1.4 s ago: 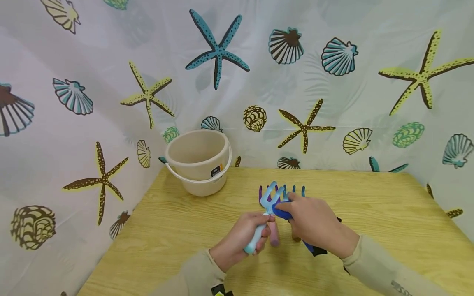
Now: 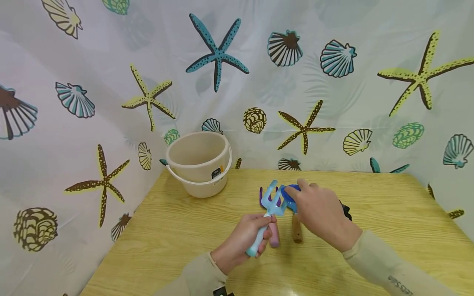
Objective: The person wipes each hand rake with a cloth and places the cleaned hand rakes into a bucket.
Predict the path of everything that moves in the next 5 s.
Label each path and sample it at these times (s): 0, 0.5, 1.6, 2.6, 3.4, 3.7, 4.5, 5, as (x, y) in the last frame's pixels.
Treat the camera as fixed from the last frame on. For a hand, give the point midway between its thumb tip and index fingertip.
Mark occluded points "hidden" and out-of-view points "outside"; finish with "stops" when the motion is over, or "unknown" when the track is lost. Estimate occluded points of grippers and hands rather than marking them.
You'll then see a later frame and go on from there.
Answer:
light blue hand rake: (267, 216) (267, 216) (273, 224) (270, 222) (272, 224) (272, 225) (269, 221) (267, 219)
blue cloth with black trim: (307, 203) (299, 220) (302, 202) (301, 226) (305, 224) (308, 216) (292, 219) (304, 227)
left hand: (275, 217) (276, 215) (281, 223) (279, 221) (281, 223) (281, 224) (278, 220) (275, 220)
right hand: (291, 197) (278, 204) (282, 193) (281, 208) (285, 207) (290, 203) (273, 205) (287, 208)

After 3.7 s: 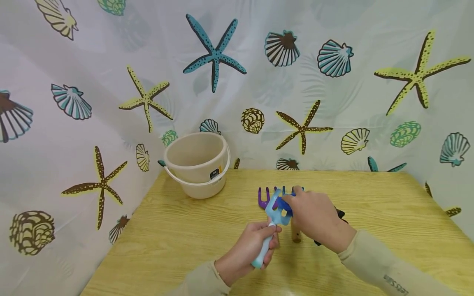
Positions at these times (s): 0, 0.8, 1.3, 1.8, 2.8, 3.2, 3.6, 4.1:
light blue hand rake: (271, 225) (267, 221) (265, 219) (265, 217) (264, 221) (265, 220) (269, 225) (271, 225)
blue cloth with black trim: (307, 216) (291, 219) (303, 227) (299, 231) (304, 205) (293, 226) (306, 210) (300, 207)
left hand: (279, 224) (276, 220) (274, 220) (272, 216) (272, 220) (273, 220) (278, 226) (279, 225)
right hand: (288, 203) (272, 205) (285, 208) (280, 211) (287, 198) (275, 210) (286, 201) (279, 199)

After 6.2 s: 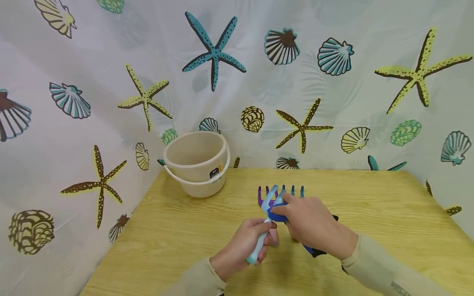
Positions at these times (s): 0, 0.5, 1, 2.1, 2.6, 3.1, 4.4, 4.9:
blue cloth with black trim: (298, 229) (302, 232) (311, 218) (297, 231) (292, 228) (299, 230) (303, 212) (297, 216)
right hand: (279, 213) (282, 215) (292, 206) (275, 198) (272, 198) (277, 200) (285, 192) (279, 199)

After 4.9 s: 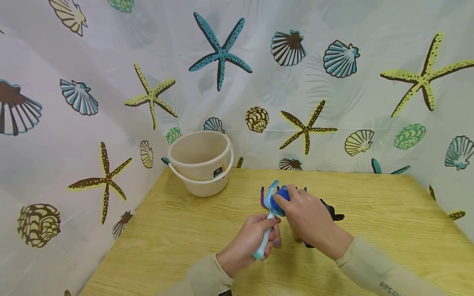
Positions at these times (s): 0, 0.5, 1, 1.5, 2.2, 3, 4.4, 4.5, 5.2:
blue cloth with black trim: (301, 216) (310, 198) (308, 199) (295, 211) (301, 235) (303, 238) (303, 216) (304, 215) (304, 212)
right hand: (282, 200) (288, 185) (287, 187) (277, 206) (281, 209) (283, 211) (283, 196) stops

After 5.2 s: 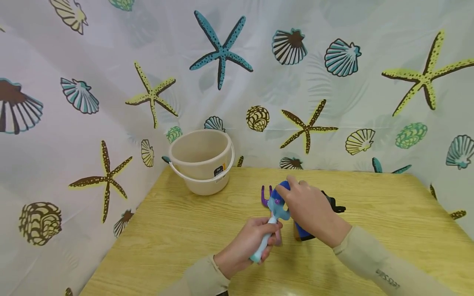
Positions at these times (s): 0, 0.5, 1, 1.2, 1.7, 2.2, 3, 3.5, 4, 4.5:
light blue hand rake: (272, 220) (265, 216) (266, 213) (266, 212) (267, 202) (266, 209) (266, 209) (266, 212) stops
blue cloth with black trim: (304, 211) (319, 205) (325, 211) (327, 212) (331, 211) (330, 214) (323, 207) (304, 218) (308, 214) (297, 225)
left hand: (281, 223) (276, 218) (275, 215) (272, 211) (272, 202) (268, 209) (271, 209) (271, 213) stops
right hand: (282, 193) (297, 180) (303, 186) (305, 186) (310, 184) (309, 187) (303, 182) (281, 199) (284, 194) (276, 202)

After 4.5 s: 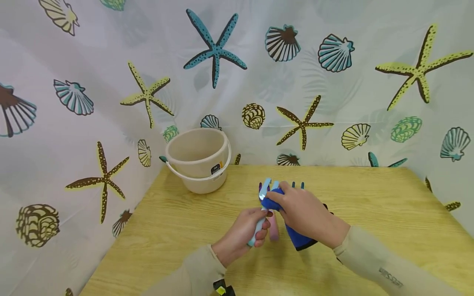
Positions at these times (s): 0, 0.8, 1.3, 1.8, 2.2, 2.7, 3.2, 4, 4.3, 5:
light blue hand rake: (264, 211) (267, 214) (269, 218) (269, 222) (269, 223) (267, 219) (268, 217) (268, 220) (264, 218) (263, 213)
blue cloth with black trim: (293, 220) (296, 215) (292, 214) (300, 207) (306, 207) (305, 207) (308, 209) (310, 206) (309, 207) (308, 202)
left hand: (270, 211) (274, 214) (275, 220) (275, 227) (274, 225) (273, 222) (272, 219) (273, 223) (270, 220) (268, 215)
right hand: (272, 199) (273, 193) (271, 199) (279, 183) (286, 186) (289, 185) (292, 189) (293, 192) (295, 193) (295, 186)

